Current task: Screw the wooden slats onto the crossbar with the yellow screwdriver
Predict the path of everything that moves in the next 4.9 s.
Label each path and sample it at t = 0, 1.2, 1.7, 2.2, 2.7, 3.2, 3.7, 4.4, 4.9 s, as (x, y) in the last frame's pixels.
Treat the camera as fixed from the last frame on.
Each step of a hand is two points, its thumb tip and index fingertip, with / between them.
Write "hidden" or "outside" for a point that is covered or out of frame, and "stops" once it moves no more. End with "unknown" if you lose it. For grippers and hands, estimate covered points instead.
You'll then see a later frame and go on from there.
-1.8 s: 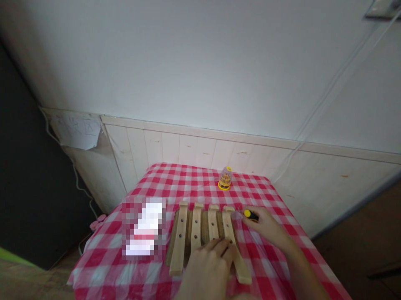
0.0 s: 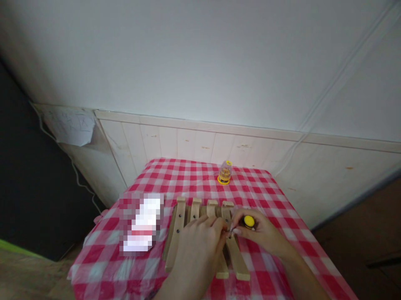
yellow and black screwdriver: (247, 223) (242, 229) (241, 228) (242, 225) (235, 224) (236, 224) (255, 212) (246, 218) (246, 221)
left hand: (220, 232)/(224, 234) (248, 271)/(244, 252) (243, 265)/(242, 255) (244, 266)/(243, 250) (243, 265)/(239, 247) (243, 263)/(240, 247) (244, 263)/(240, 255) (242, 262)/(239, 258) (242, 262)/(240, 260)
right hand: (231, 227)/(231, 230) (227, 235)/(227, 236) (226, 236)/(227, 236) (227, 234)/(230, 236) (221, 230)/(223, 231) (222, 230)/(224, 231) (266, 208)/(252, 212) (253, 216)/(238, 222) (253, 220)/(236, 225)

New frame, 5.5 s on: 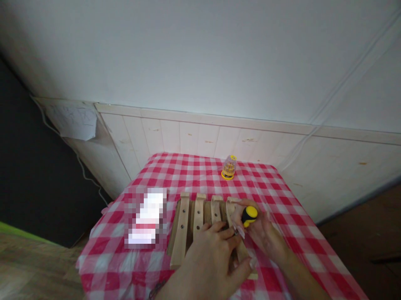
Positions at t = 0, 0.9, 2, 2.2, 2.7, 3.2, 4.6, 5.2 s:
yellow and black screwdriver: (249, 217) (246, 217) (251, 215) (252, 216) (247, 211) (249, 216) (251, 224) (253, 223)
left hand: (248, 261)/(243, 257) (242, 253)/(241, 260) (247, 259)/(243, 254) (250, 263)/(241, 251) (245, 258)/(244, 253) (245, 257)/(246, 250) stops
right hand: (263, 209)/(230, 207) (251, 216)/(233, 211) (255, 216)/(245, 207) (256, 214)/(250, 206) (255, 205)/(239, 195) (257, 214)/(249, 206) (262, 221)/(244, 216) (260, 226)/(250, 217)

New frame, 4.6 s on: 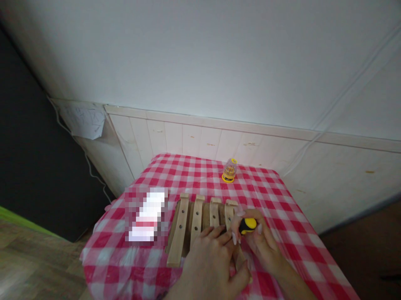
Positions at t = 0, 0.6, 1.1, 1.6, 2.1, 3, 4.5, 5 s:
left hand: (242, 262)/(242, 254) (242, 262)/(243, 252) (243, 262)/(244, 251) (242, 263)/(242, 257) (244, 262)/(243, 254) (243, 262)/(243, 250) (239, 249)/(236, 246) (242, 243)/(240, 248)
right hand: (257, 224)/(240, 218) (255, 229)/(246, 220) (260, 222)/(239, 221) (263, 221)/(239, 228) (257, 217)/(239, 225) (254, 214)/(232, 215) unknown

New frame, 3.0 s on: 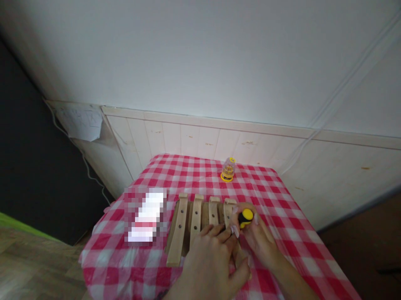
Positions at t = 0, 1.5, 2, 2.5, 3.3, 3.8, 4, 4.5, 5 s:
left hand: (242, 259)/(242, 248) (239, 247)/(235, 245) (241, 241)/(240, 246) (251, 259)/(242, 248) (247, 262)/(242, 244) (244, 258)/(243, 242) stops

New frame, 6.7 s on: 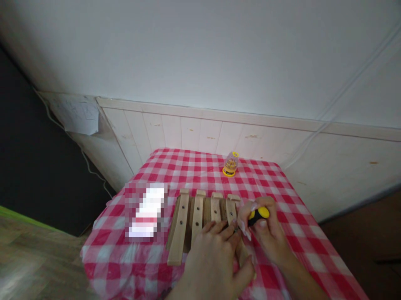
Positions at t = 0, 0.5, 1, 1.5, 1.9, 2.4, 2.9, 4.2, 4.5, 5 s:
yellow and black screwdriver: (256, 217) (247, 219) (250, 215) (250, 219) (247, 223) (250, 220) (249, 216) (253, 219) (251, 218) (250, 217)
right hand: (263, 218)/(248, 210) (258, 220)/(238, 211) (261, 211)/(235, 211) (257, 221)/(240, 213) (257, 220)/(234, 221) (255, 225)/(245, 217) (258, 213)/(240, 212) (265, 217)/(246, 210) (260, 216)/(242, 215) (259, 214)/(236, 209)

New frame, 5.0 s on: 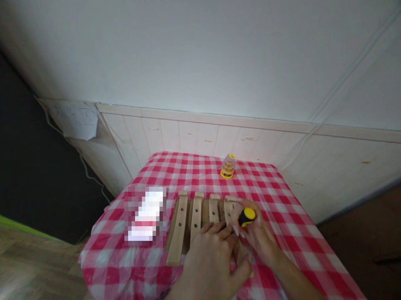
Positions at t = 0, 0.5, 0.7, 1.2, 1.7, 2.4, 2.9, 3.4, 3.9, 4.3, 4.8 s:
left hand: (242, 256)/(243, 254) (243, 255)/(243, 250) (243, 255)/(243, 254) (243, 255)/(245, 246) (242, 255)/(245, 244) (243, 255)/(244, 251) (242, 255)/(242, 254) (243, 255)/(242, 253) (242, 255)/(243, 250) (243, 256)/(243, 254) (243, 257)/(243, 249)
right hand: (254, 213)/(233, 209) (248, 218)/(240, 210) (252, 214)/(235, 207) (252, 214)/(240, 209) (255, 209)/(240, 208) (258, 202)/(235, 208) (254, 220)/(235, 215) (252, 221)/(238, 212) (252, 214)/(238, 212) (253, 211)/(236, 209) (252, 216)/(241, 211)

